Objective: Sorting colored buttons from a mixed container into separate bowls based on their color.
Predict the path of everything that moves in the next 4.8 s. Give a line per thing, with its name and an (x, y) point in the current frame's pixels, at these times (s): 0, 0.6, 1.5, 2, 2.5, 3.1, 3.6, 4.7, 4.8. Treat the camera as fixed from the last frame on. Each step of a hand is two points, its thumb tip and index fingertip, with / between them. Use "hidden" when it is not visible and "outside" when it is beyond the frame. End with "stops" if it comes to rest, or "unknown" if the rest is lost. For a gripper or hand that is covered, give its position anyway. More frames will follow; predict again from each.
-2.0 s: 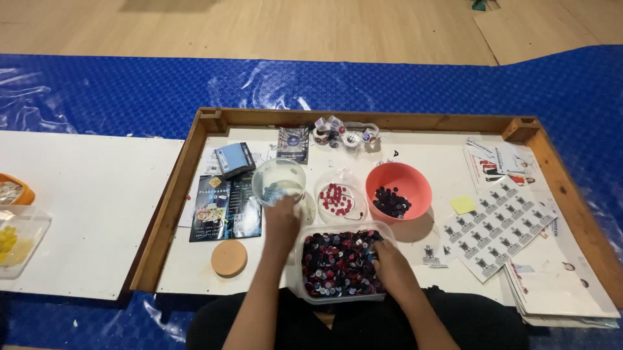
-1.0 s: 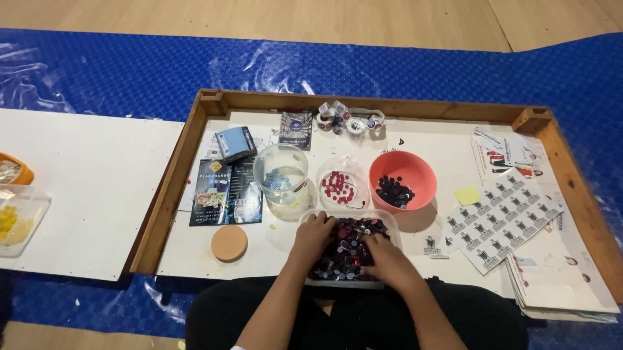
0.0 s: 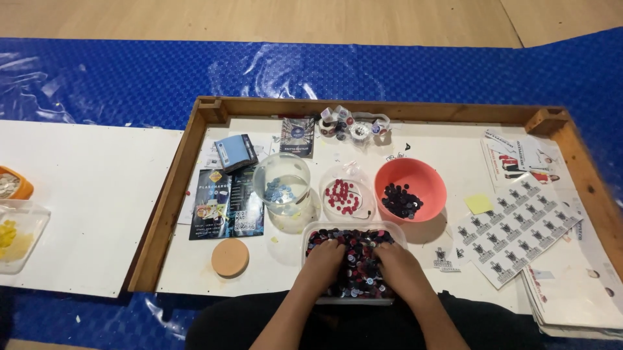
dark button: hidden (360, 247) (372, 235) (416, 199) hidden hidden hidden hidden hidden
dark button: hidden hidden hidden hidden hidden hidden hidden (392, 223) (408, 212)
left hand: (333, 262)/(340, 259) (341, 263)/(337, 260) (344, 263)/(340, 261) (354, 274)/(352, 253) (350, 264)/(356, 259) (348, 278)/(339, 257) (344, 259)/(347, 251) (343, 263)/(343, 265) (343, 263)/(343, 266)
right hand: (386, 266)/(382, 267) (360, 249)/(356, 244) (378, 235)/(373, 233) (422, 213)/(417, 194) (368, 283)/(367, 248) (360, 271)/(368, 264) (378, 249)/(382, 252) (396, 224)/(391, 218) (408, 216)/(405, 211)

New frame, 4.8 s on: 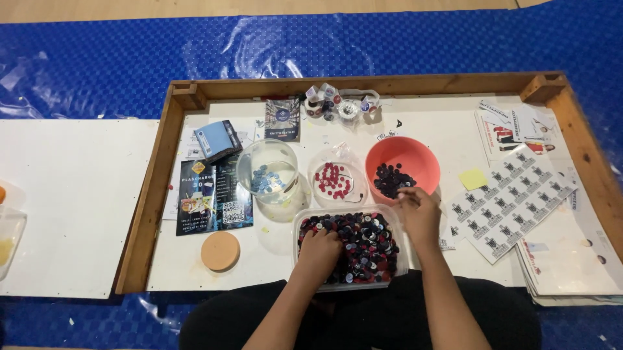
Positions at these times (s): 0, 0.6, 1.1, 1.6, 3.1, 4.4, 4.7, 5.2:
dark button: hidden (352, 235) (416, 189) hidden hidden hidden hidden hidden
left hand: (336, 248)/(337, 251) (348, 240)/(346, 242) (344, 250)/(341, 243) (337, 247)/(340, 239) (334, 246)/(337, 239) (341, 246)/(346, 237) (344, 241)/(347, 236) (351, 245)/(355, 235)
right hand: (401, 197)/(397, 193) (352, 237)/(352, 230) (416, 192)/(414, 187) (352, 247)/(352, 234) (365, 240)/(355, 225) (408, 196)/(404, 188) (393, 228)/(385, 212) (367, 250)/(363, 235)

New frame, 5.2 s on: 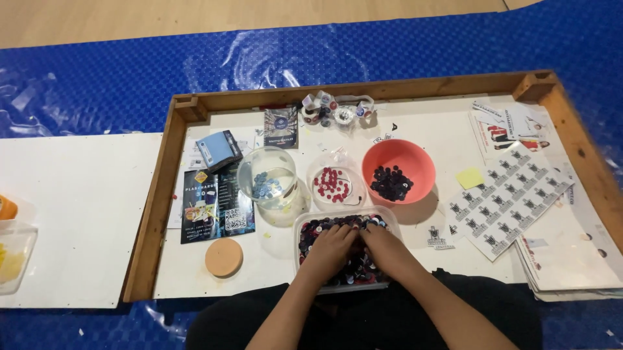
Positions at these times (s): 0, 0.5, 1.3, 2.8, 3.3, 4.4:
left hand: (350, 247)/(354, 237) (356, 251)/(349, 244) (366, 267)/(371, 255) (345, 249)/(347, 238) (354, 246)/(353, 230) (348, 244)/(344, 236)
right hand: (366, 251)/(362, 237) (371, 234)/(366, 234) (380, 216)/(375, 216) (357, 221)/(360, 220) (360, 195)/(351, 185) (364, 227)/(365, 225)

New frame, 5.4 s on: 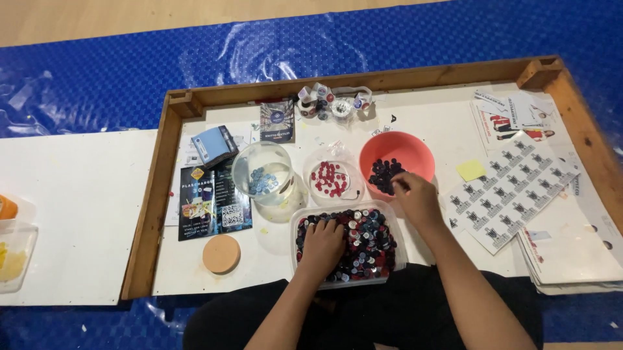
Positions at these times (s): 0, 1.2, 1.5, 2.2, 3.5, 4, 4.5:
left hand: (342, 243)/(339, 234) (335, 242)/(339, 237) (328, 233)/(331, 231) (336, 247)/(335, 237) (340, 248)/(339, 238) (348, 262)/(349, 241) (324, 243)/(329, 237)
right hand: (394, 187)/(391, 182) (361, 241)/(356, 226) (359, 238)/(357, 231) (349, 239)/(349, 237) (366, 204)/(364, 198) (361, 198)/(349, 194) (354, 243)/(349, 238)

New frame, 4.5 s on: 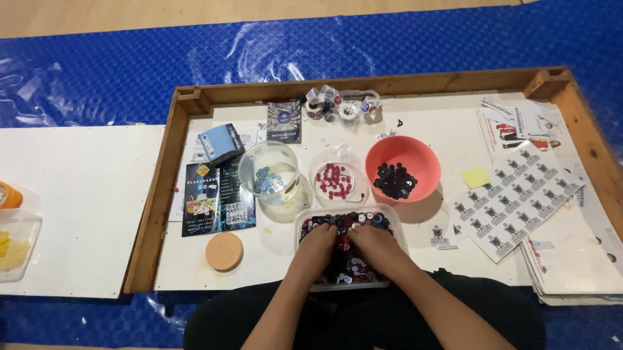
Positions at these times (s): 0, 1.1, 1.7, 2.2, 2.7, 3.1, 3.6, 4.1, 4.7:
dark button: hidden hidden (350, 232) (350, 232) (350, 232) (345, 229) (377, 195) hidden hidden
left hand: (327, 244)/(332, 237) (334, 241)/(335, 237) (341, 238)/(346, 233) (344, 239)/(346, 232) (345, 238)/(345, 231) (346, 239)/(344, 219) (343, 238)/(344, 228) (345, 245)/(349, 241) (334, 219)/(331, 214)
right hand: (357, 244)/(352, 240) (355, 238)/(353, 234) (353, 232)/(350, 230) (352, 233)/(349, 235) (354, 234)/(350, 231) (347, 233)/(345, 226) (376, 202)/(377, 197) (380, 202)/(375, 200) (345, 238)/(348, 233)

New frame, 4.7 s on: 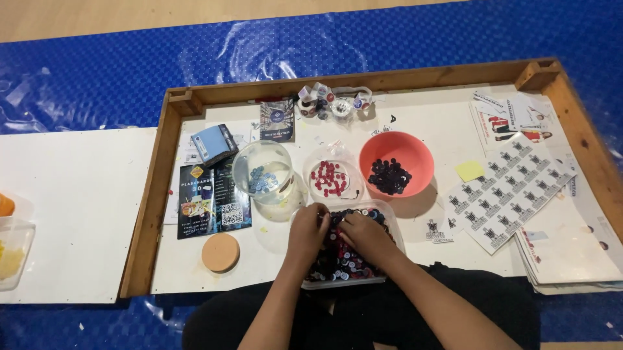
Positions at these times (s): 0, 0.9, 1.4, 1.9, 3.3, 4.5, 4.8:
red button: hidden (321, 199) (325, 185) hidden hidden hidden hidden
left hand: (328, 216)/(325, 211) (321, 205)/(322, 200) (326, 194)/(328, 184) (354, 219)/(354, 211) (331, 248)/(334, 232) (336, 273)/(331, 232) (325, 254)/(326, 225)
right hand: (340, 235)/(343, 230) (343, 230)/(343, 227) (347, 219)/(340, 218) (353, 212)/(349, 211) (359, 240)/(350, 230) (357, 248)/(355, 239) (382, 208)/(382, 203)

